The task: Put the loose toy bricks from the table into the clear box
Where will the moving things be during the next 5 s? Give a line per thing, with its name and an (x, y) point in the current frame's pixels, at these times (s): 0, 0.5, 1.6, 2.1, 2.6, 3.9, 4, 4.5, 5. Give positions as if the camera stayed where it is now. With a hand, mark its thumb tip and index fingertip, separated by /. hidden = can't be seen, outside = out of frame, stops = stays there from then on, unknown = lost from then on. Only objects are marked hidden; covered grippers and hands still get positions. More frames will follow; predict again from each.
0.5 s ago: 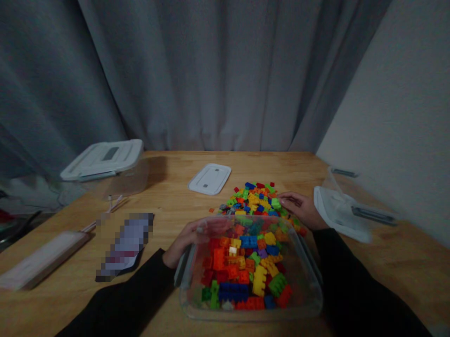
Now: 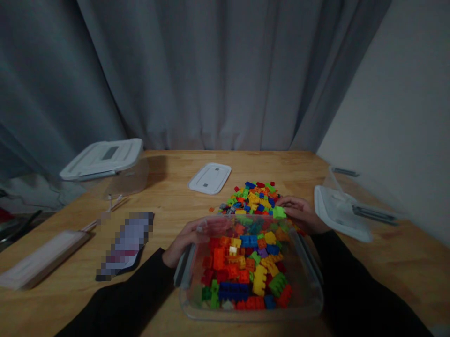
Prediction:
light green toy brick: (279, 213) (280, 229) (280, 264) stops
right hand: (282, 210)/(277, 206) (286, 229)/(276, 222) (289, 190)/(284, 192) (285, 203)/(284, 203) (288, 211)/(286, 209) (290, 213)/(286, 209) (289, 213)/(286, 208) (289, 211)/(286, 206) (281, 206)/(283, 200)

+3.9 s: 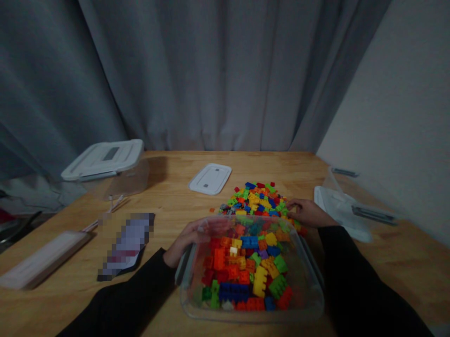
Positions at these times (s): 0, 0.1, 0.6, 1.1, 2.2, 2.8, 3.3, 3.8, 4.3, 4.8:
small green toy brick: hidden hidden hidden (280, 202) (248, 253) (244, 252) (245, 253) (241, 253) (245, 252) (245, 252)
right hand: (290, 214)/(286, 209) (289, 214)/(286, 209) (289, 212)/(286, 207) (281, 207)/(282, 201) (256, 254)/(252, 251) (251, 254)/(248, 250) (250, 257)/(248, 247) (247, 257)/(246, 252) (280, 179)/(280, 181) (290, 199)/(289, 198)

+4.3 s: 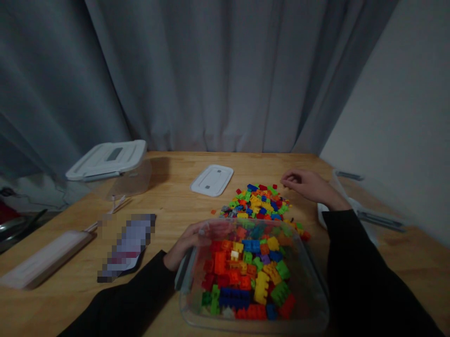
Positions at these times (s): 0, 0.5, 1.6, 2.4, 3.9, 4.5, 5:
right hand: (283, 182)/(283, 184) (294, 202)/(292, 201) (291, 201)/(290, 198) (291, 208)/(286, 204) (292, 207)/(286, 204) (291, 207)/(286, 203) (287, 197)/(279, 195)

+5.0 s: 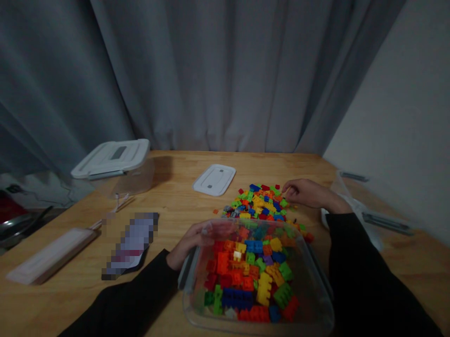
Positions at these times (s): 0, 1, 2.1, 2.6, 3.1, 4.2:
small lime toy brick: (285, 195) (242, 240) (245, 269) stops
right hand: (290, 197)/(283, 195) (255, 252)/(242, 249) (256, 234)/(249, 231) (292, 190)/(289, 190) (292, 201)/(290, 201) (292, 204)/(286, 203)

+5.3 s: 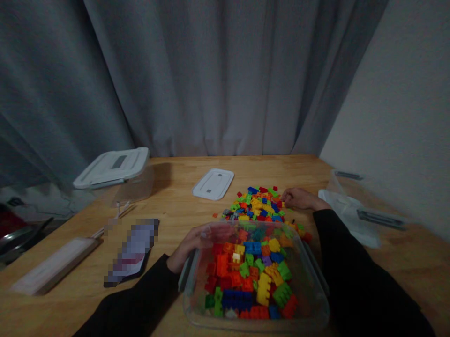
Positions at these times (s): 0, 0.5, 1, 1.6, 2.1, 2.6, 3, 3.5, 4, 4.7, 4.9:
small orange toy brick: hidden hidden hidden (284, 204) (283, 198) (264, 203) (236, 251) (231, 263) (229, 268) stops
right hand: (289, 205)/(283, 203) (290, 204)/(284, 203) (290, 205)/(283, 204) (290, 205)/(284, 204) (288, 199)/(282, 196) (268, 209)/(262, 204) (247, 255)/(237, 256) (242, 262)/(236, 269) (242, 261)/(235, 268) (281, 190)/(278, 190) (286, 194)/(283, 194)

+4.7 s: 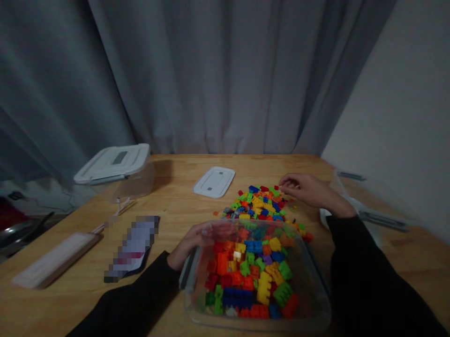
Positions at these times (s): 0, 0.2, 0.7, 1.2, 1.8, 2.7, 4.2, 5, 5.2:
small red toy brick: (278, 199) (278, 199) (278, 199) (278, 199) (278, 199) (277, 198) (269, 201) (253, 244) (255, 249)
right hand: (283, 189)/(280, 189) (288, 193)/(285, 193) (284, 203)/(284, 201) (285, 202)/(282, 201) (287, 202)/(281, 202) (286, 205)/(281, 202) (275, 202)/(268, 195) (264, 241)/(253, 244) (262, 245)/(253, 249)

